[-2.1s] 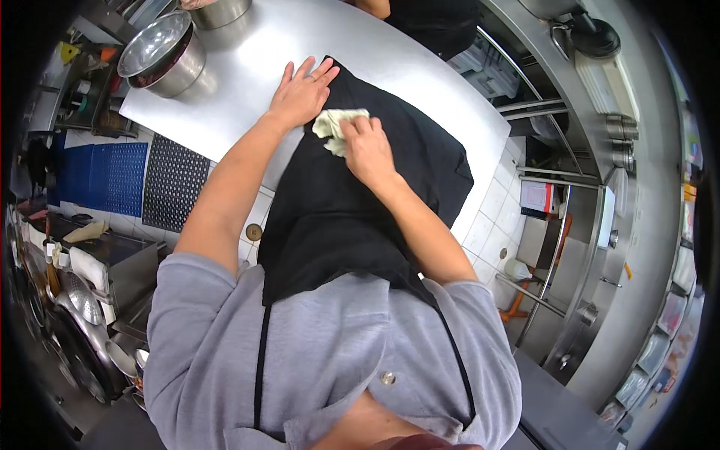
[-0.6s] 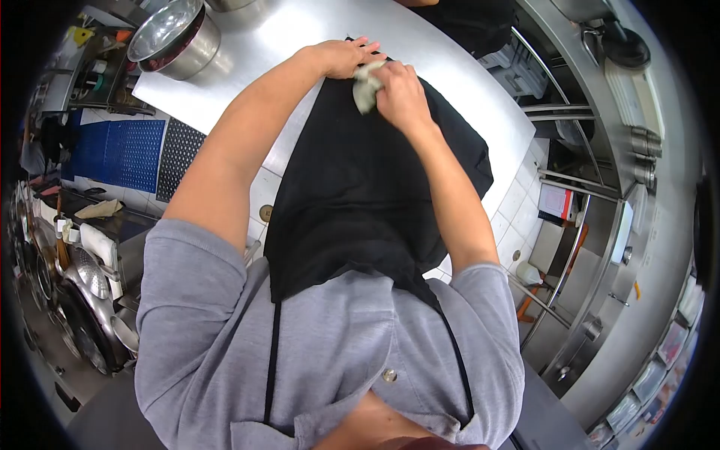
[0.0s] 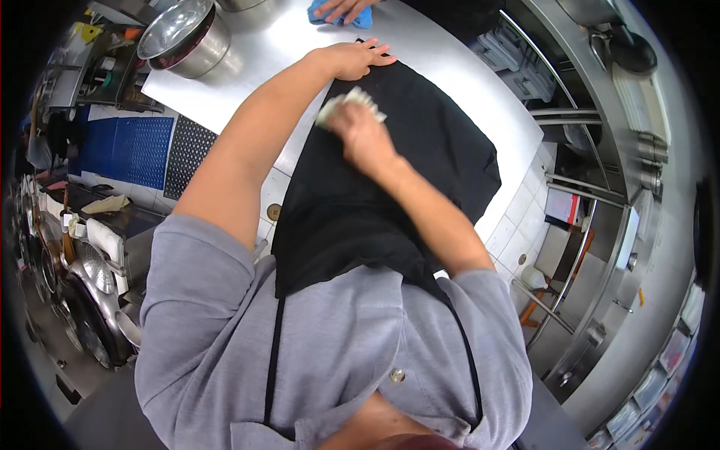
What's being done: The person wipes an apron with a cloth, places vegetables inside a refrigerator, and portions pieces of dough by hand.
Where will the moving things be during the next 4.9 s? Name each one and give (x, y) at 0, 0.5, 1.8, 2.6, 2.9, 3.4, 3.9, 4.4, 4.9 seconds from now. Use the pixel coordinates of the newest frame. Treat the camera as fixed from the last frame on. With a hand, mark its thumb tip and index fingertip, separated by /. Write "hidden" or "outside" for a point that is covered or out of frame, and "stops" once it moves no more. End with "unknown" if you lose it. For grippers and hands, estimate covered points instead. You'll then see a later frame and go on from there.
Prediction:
pale yellow-green cloth: (347, 108) (300, 185) (470, 138) (511, 154) (469, 160) (451, 185) (482, 227) (434, 224) (424, 243)
left hand: (361, 64)/(394, 57) (360, 68)/(392, 60) (369, 82)/(379, 57) (411, 119)/(423, 91) (406, 111)/(417, 84) (401, 101)/(412, 75) (407, 106)/(428, 86) (464, 151)/(484, 147) (467, 161)/(486, 149)
right hand: (350, 135)/(333, 118) (323, 204)/(300, 201) (467, 157)/(474, 141) (504, 161)/(513, 151) (466, 173)/(475, 159) (446, 199)/(459, 183) (483, 235)/(498, 225) (435, 241)/(434, 228) (428, 257)/(426, 250)

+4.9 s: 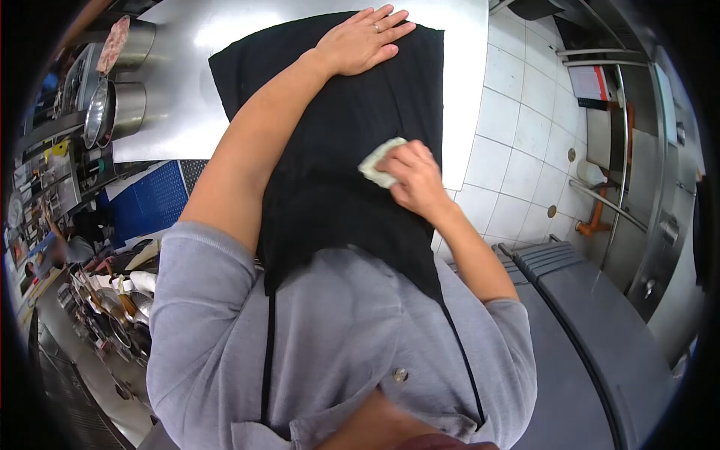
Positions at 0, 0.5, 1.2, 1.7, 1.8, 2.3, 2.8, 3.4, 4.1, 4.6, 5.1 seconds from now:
pale yellow-green cloth: (382, 162) (359, 139) (472, 90) (397, 80) (454, 62) (360, 61) (499, 83) (434, 63) (457, 24) (470, 22) (437, 53)
left hand: (395, 49)/(410, 25) (341, 122)/(337, 79) (336, 117)/(343, 78) (333, 124)/(342, 86) (332, 124)/(342, 87) (301, 49)/(298, 28) (304, 50)/(294, 21) (426, 152)/(446, 122) (429, 147)/(450, 115) (427, 147)/(450, 117) (409, 63)/(414, 29)
right hand: (398, 176)/(386, 168) (379, 149)/(367, 134) (490, 101)/(490, 86) (412, 96)/(405, 77) (471, 78)/(468, 61) (370, 68)/(363, 50) (501, 82)/(506, 72) (441, 76)/(444, 65) (468, 25)/(476, 24) (481, 17)/(488, 16) (447, 54)/(455, 45)

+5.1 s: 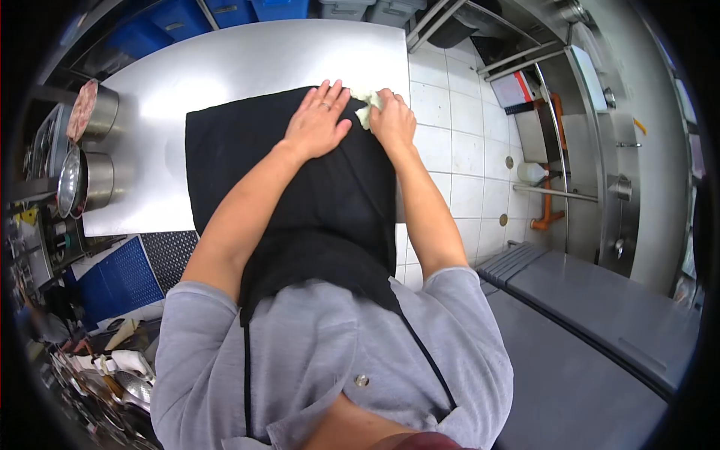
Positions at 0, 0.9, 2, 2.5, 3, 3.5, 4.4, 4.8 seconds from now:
pale yellow-green cloth: (368, 107) (429, 102) (428, 214) (436, 148) (382, 165) (388, 187) (418, 223) (343, 134)
left hand: (345, 121)/(346, 89) (358, 106)/(371, 84) (363, 117)/(393, 99) (374, 109)/(400, 95) (340, 125)/(402, 90) (334, 120)/(397, 85) (352, 115)/(395, 85) (367, 100)/(380, 78)
right hand: (376, 106)/(382, 97) (431, 92)/(435, 86) (440, 205)/(444, 194) (450, 143)/(461, 126) (386, 180)/(390, 168) (396, 200)/(395, 191) (430, 235)/(427, 220) (356, 139)/(349, 125)

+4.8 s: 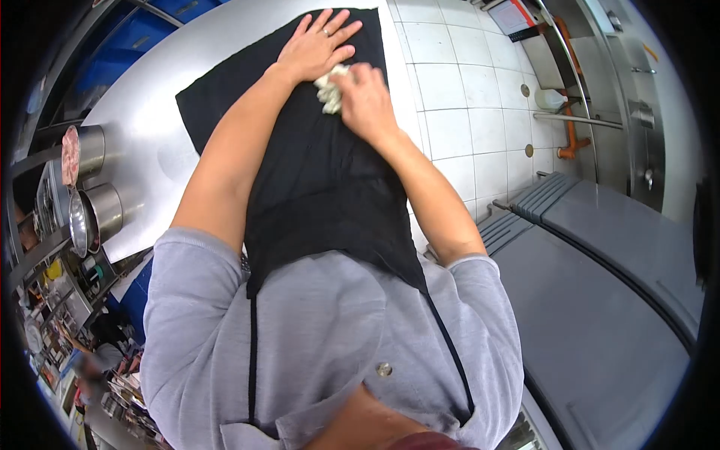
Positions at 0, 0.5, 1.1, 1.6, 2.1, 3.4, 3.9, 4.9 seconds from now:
pale yellow-green cloth: (332, 89) (380, 176) (327, 139) (402, 158) (312, 129) (307, 82) (203, 138) (197, 113)
left hand: (350, 48)/(359, 23) (351, 36)/(352, 9) (351, 36)/(354, 8) (351, 39)/(355, 10) (238, 99)/(223, 76) (181, 159)/(173, 153) (247, 231)/(235, 223) (247, 232)/(246, 234)
right hand: (348, 91)/(336, 79) (396, 180)/(381, 168) (344, 141)/(336, 135) (418, 165)/(411, 155) (331, 133)/(316, 119) (313, 83)/(311, 69) (210, 133)/(208, 126) (198, 110)/(205, 98)

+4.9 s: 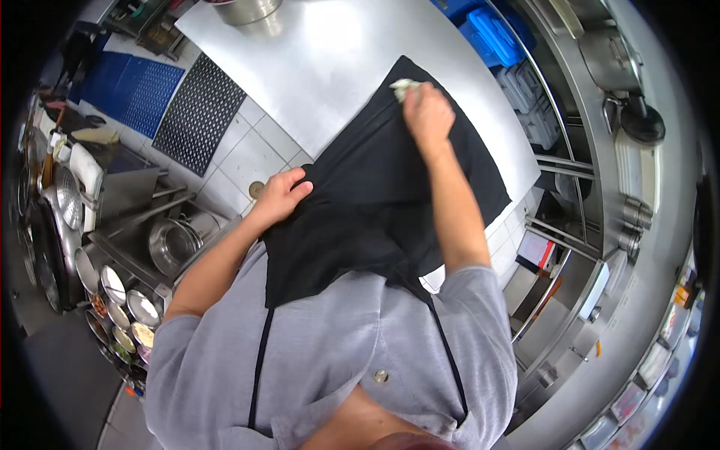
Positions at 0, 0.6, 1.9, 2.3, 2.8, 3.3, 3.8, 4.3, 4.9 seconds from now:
pale yellow-green cloth: (405, 90) (433, 124) (473, 132) (449, 136) (378, 142) (373, 130) (370, 128) (367, 134) (412, 130)
left hand: (309, 187)/(301, 185) (381, 191)/(404, 167) (387, 207)/(404, 191) (384, 208)/(401, 189) (370, 197)/(384, 179) (369, 197)/(380, 183) (370, 196)/(377, 183) (368, 196)/(375, 183) (371, 194)/(382, 181)
right hand: (410, 91)/(421, 95) (446, 117)/(451, 114) (490, 116)/(479, 118) (434, 149)/(437, 141) (386, 157)/(385, 146) (380, 146)/(380, 134) (378, 141)/(380, 131) (384, 138)/(385, 128) (419, 139)/(424, 129)

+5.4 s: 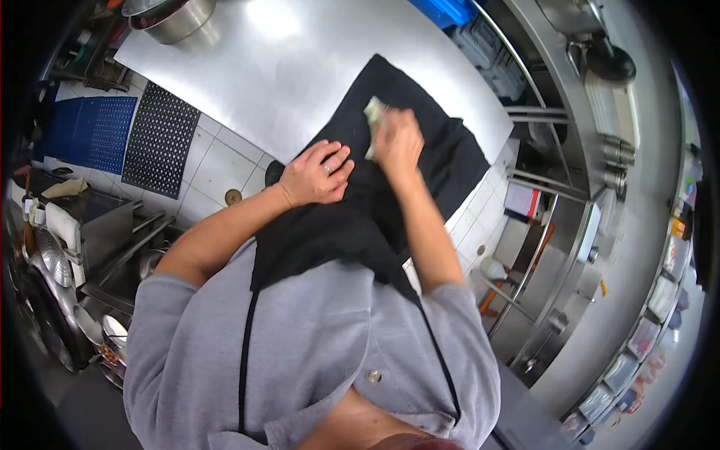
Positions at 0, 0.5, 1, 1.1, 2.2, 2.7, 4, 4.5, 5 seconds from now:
pale yellow-green cloth: (375, 118) (372, 116) (362, 81) (383, 56) (412, 99) (317, 163) (465, 170) (440, 116) (448, 117)
left hand: (343, 180)/(349, 163) (342, 180)/(349, 163) (341, 180)/(349, 164) (341, 180)/(350, 164) (377, 92)/(393, 70) (389, 68)/(401, 46) (385, 141)/(402, 127) (348, 202)/(362, 190) (346, 200)/(354, 192)
right hand: (383, 124)/(387, 116) (379, 118)/(381, 109) (363, 90)/(361, 80) (383, 54)/(384, 49) (415, 86)/(413, 84) (331, 182)/(325, 167) (468, 175)/(476, 164) (440, 125)/(440, 117) (446, 119)/(451, 116)

